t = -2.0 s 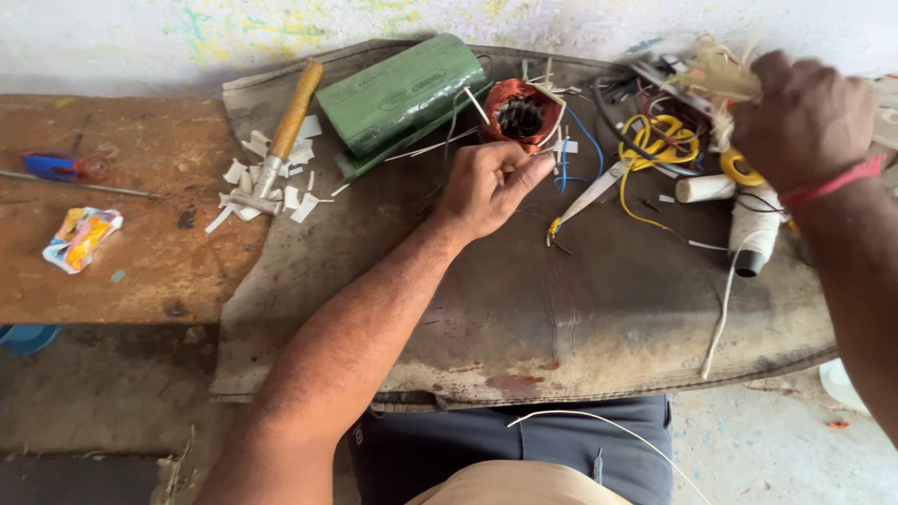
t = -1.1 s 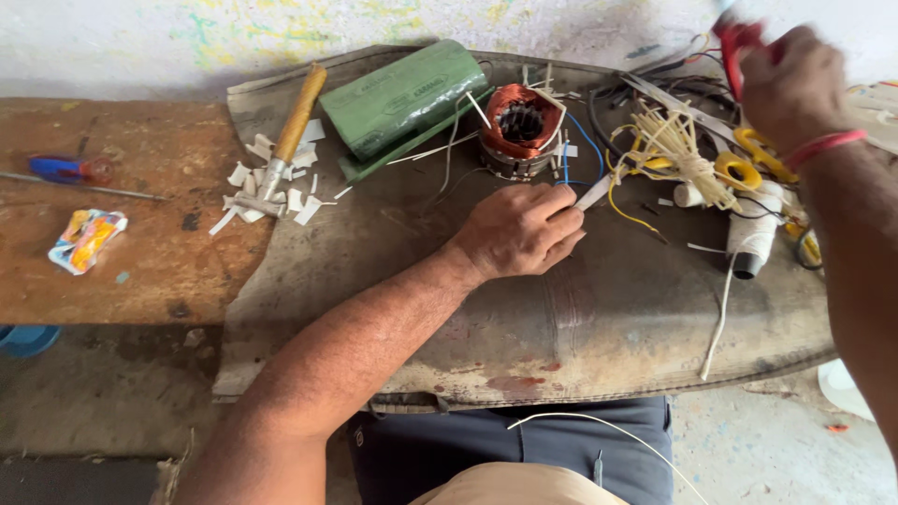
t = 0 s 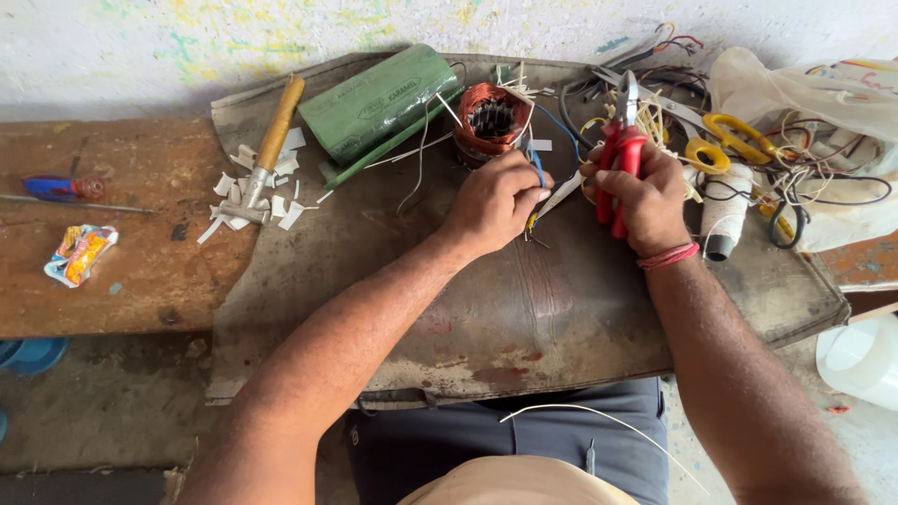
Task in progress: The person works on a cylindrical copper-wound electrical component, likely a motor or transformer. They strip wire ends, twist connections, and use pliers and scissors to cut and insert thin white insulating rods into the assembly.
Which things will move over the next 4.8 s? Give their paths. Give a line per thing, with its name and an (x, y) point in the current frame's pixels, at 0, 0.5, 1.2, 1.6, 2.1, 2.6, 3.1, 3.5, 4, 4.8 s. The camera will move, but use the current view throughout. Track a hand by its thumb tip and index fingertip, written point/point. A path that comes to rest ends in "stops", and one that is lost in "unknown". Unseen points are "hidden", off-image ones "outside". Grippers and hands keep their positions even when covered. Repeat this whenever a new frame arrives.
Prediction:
red-handled pliers: (622, 151) (602, 160) (586, 146) (591, 92) (587, 84) (584, 87) (582, 92) (577, 107) (674, 78) (596, 111)
blue lead wire: (540, 161) (552, 55) (559, 67) (547, 31) (576, 20) (572, 16) (573, 25) (573, 43) (595, 104) (595, 104)
left hand: (545, 191)/(547, 182) (521, 80)/(522, 58) (516, 97)/(520, 73) (527, 65)/(516, 26) (551, 15)/(542, 17) (539, 7)/(542, 12) (533, 15)/(543, 11) (531, 32)/(548, 26) (464, 63)/(466, 29) (426, 223)/(403, 155)
right hand: (606, 177)/(607, 135) (592, 194)/(586, 177) (577, 185)/(568, 165) (581, 142)/(581, 123) (576, 132)/(574, 115) (591, 114)/(561, 96) (561, 133)/(561, 116) (551, 142)/(560, 133) (645, 101)/(642, 82) (577, 153)/(584, 129)

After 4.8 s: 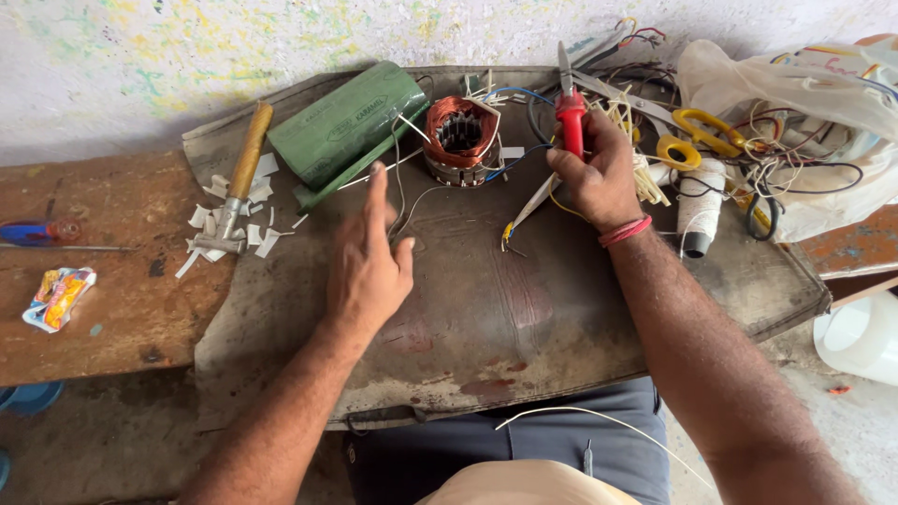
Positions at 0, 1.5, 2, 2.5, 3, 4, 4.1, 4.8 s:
red-handled pliers: (570, 112) (599, 120) (533, 217) (543, 208) (542, 209) (536, 153) (545, 151) (545, 151)
bundle of cream insulating sleeves: (631, 147) (631, 147) (631, 147) (631, 147) (631, 147) (631, 147) (631, 147) (536, 90)
grey lead wire: (398, 180) (407, 164) (485, 98) (497, 100) (498, 103) (402, 203) stops
left hand: (406, 237)/(374, 172) (451, 230)/(443, 224) (479, 96)/(470, 92) (494, 122)/(491, 123) (493, 118)/(491, 116) (380, 153)/(377, 150) (376, 154)/(373, 152) (552, 122)/(544, 119)
right hand: (554, 156)/(559, 131) (577, 152)/(571, 110) (507, 260)/(493, 217) (501, 242)/(499, 216) (503, 223)/(508, 223) (544, 174)/(563, 146) (571, 164)/(589, 142) (587, 133)/(595, 111)

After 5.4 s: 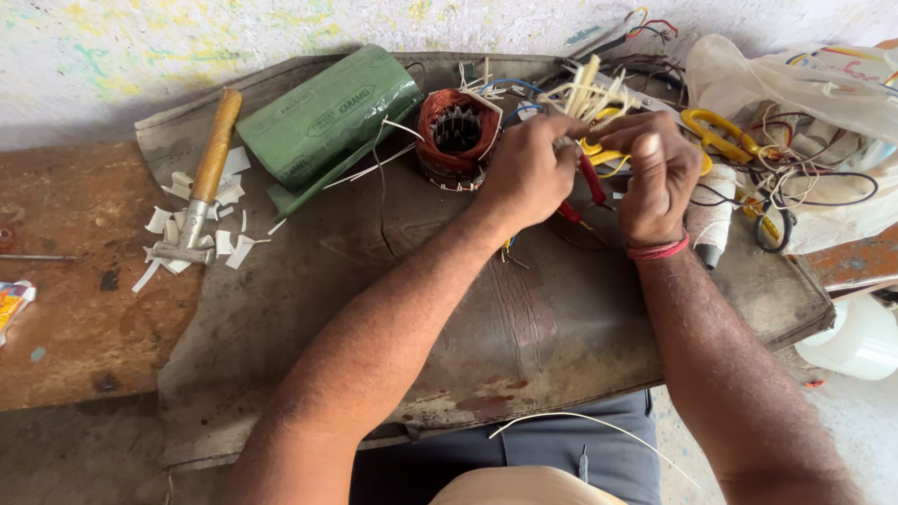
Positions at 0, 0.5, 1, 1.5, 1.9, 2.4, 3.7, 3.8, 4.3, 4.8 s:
bundle of cream insulating sleeves: (586, 107) (590, 111) (588, 106) (584, 105) (592, 105) (580, 106) (572, 122) (568, 122) (614, 133) (635, 141)
left hand: (577, 144)/(582, 126) (573, 166)/(580, 143) (579, 158)/(574, 105) (566, 157)/(558, 99) (568, 160)/(587, 114) (566, 156)/(569, 114) (564, 141)/(559, 124) (561, 140)/(557, 121) (589, 162)/(605, 134) (602, 180)/(618, 142)
right hand: (640, 139)/(615, 147) (628, 60)/(620, 84) (635, 65)/(633, 76) (611, 90)/(625, 70) (659, 71)/(665, 63) (635, 83)/(626, 87) (657, 91)/(617, 83) (665, 105)/(613, 85) (706, 72)/(671, 97) (729, 15)/(730, 36)

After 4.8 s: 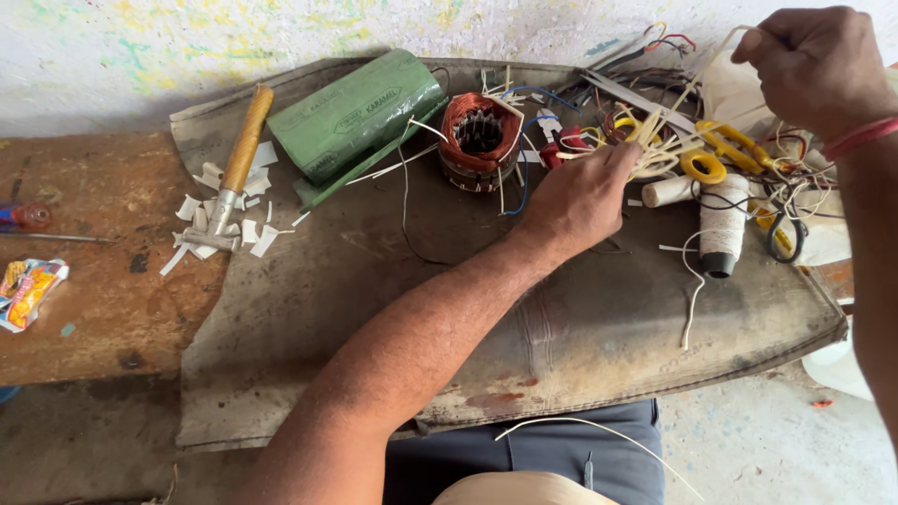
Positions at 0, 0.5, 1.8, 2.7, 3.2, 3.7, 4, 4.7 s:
large yellow-handled scissors: (690, 133) (690, 133) (690, 133) (690, 133) (681, 130) (783, 58) (820, 77) (554, 211)
bundle of cream insulating sleeves: (652, 147) (634, 140) (621, 144) (630, 147) stops
left hand: (615, 186)/(633, 149) (600, 172)/(614, 136) (619, 213)/(641, 142) (677, 248)/(692, 210) (534, 86)/(542, 71) (472, 61)/(500, 56) (456, 64)/(493, 52) (445, 52)/outside
right hand: (743, 34)/(743, 53) (795, 27)/(780, 44) (857, 24)/(853, 29) (637, 137)/(644, 113) (697, 159)/(686, 128) (790, 100)/(811, 13) (774, 107)/(813, 56) (568, 282)/(547, 213)

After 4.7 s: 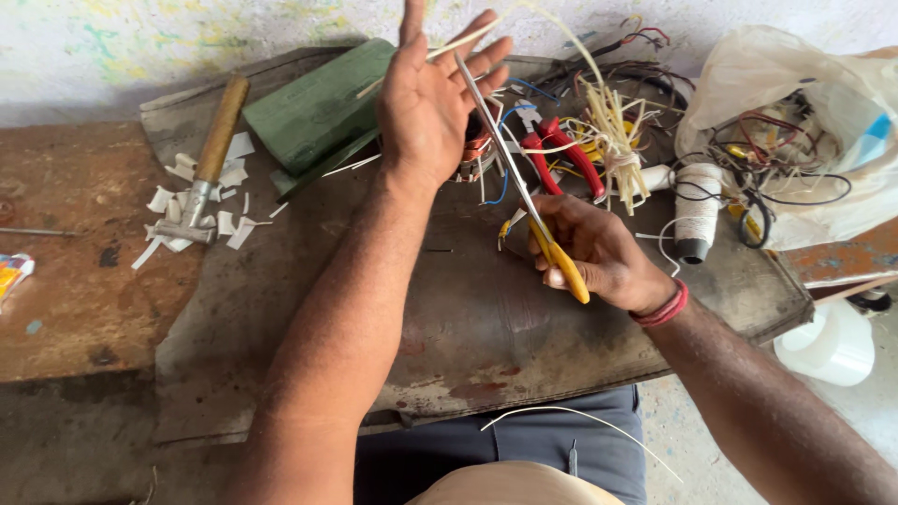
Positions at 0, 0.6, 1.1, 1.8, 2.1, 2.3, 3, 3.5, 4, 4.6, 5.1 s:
large yellow-handled scissors: (530, 203) (522, 175) (531, 177) (525, 177) (524, 178) (524, 179) (550, 176) (564, 172) (558, 171) (547, 174) (541, 173)
short cream sleeve piece: hidden hidden hidden hidden hidden hidden (361, 45) (367, 52) (350, 75) (469, 216) (469, 216)
left hand: (416, 39)/outside (438, 54)/(484, 5) (487, 65)/(473, 44) (478, 64)/(473, 54) (479, 65)/(473, 57) (474, 66)/(469, 57) (414, 39)/(406, 32) (418, 57)/(415, 52) (384, 87)/(384, 90) (494, 123)/(456, 80) (490, 60)/(487, 55)
right hand: (547, 275)/(526, 205) (534, 246)/(522, 181) (558, 240)/(530, 188) (540, 244)/(520, 185) (544, 244)/(522, 186) (547, 245)/(520, 188) (613, 213)/(525, 190) (600, 220)/(544, 177) (584, 230)/(543, 183) (564, 236)/(537, 181) (558, 237)/(532, 183)

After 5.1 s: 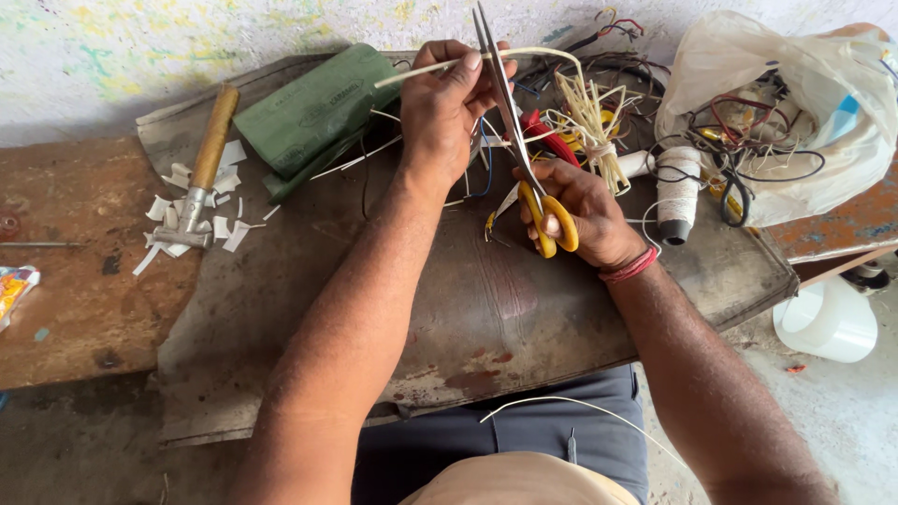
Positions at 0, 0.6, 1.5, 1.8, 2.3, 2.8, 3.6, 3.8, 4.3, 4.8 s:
large yellow-handled scissors: (525, 163) (526, 164) (558, 170) (563, 169) (558, 172) (547, 176) (546, 175) (546, 175) (644, 145) (652, 147)
bundle of cream insulating sleeves: (592, 129) (592, 129) (592, 129) (592, 129) (592, 129) (592, 129) (592, 129) (592, 129) (659, 63) (642, 77)
short cream sleeve piece: hidden hidden (412, 62) (416, 90) (461, 213) stops
left hand: (472, 59)/(469, 54) (479, 69)/(475, 60) (465, 56)/(460, 50) (474, 88)/(470, 82) (408, 175)/(394, 151) (520, 78)/(512, 66) (508, 80)/(508, 74) (507, 79)/(509, 74) (634, 11)/(639, 1) (587, 92)/(584, 85)
right hand: (543, 223)/(519, 174) (553, 221)/(517, 174) (638, 198)/(541, 194) (611, 204)/(552, 184) (603, 214)/(549, 187) (588, 228)/(535, 189) (587, 228)/(534, 190) (592, 228)/(536, 192) (587, 206)/(630, 148) (585, 200)/(641, 145)

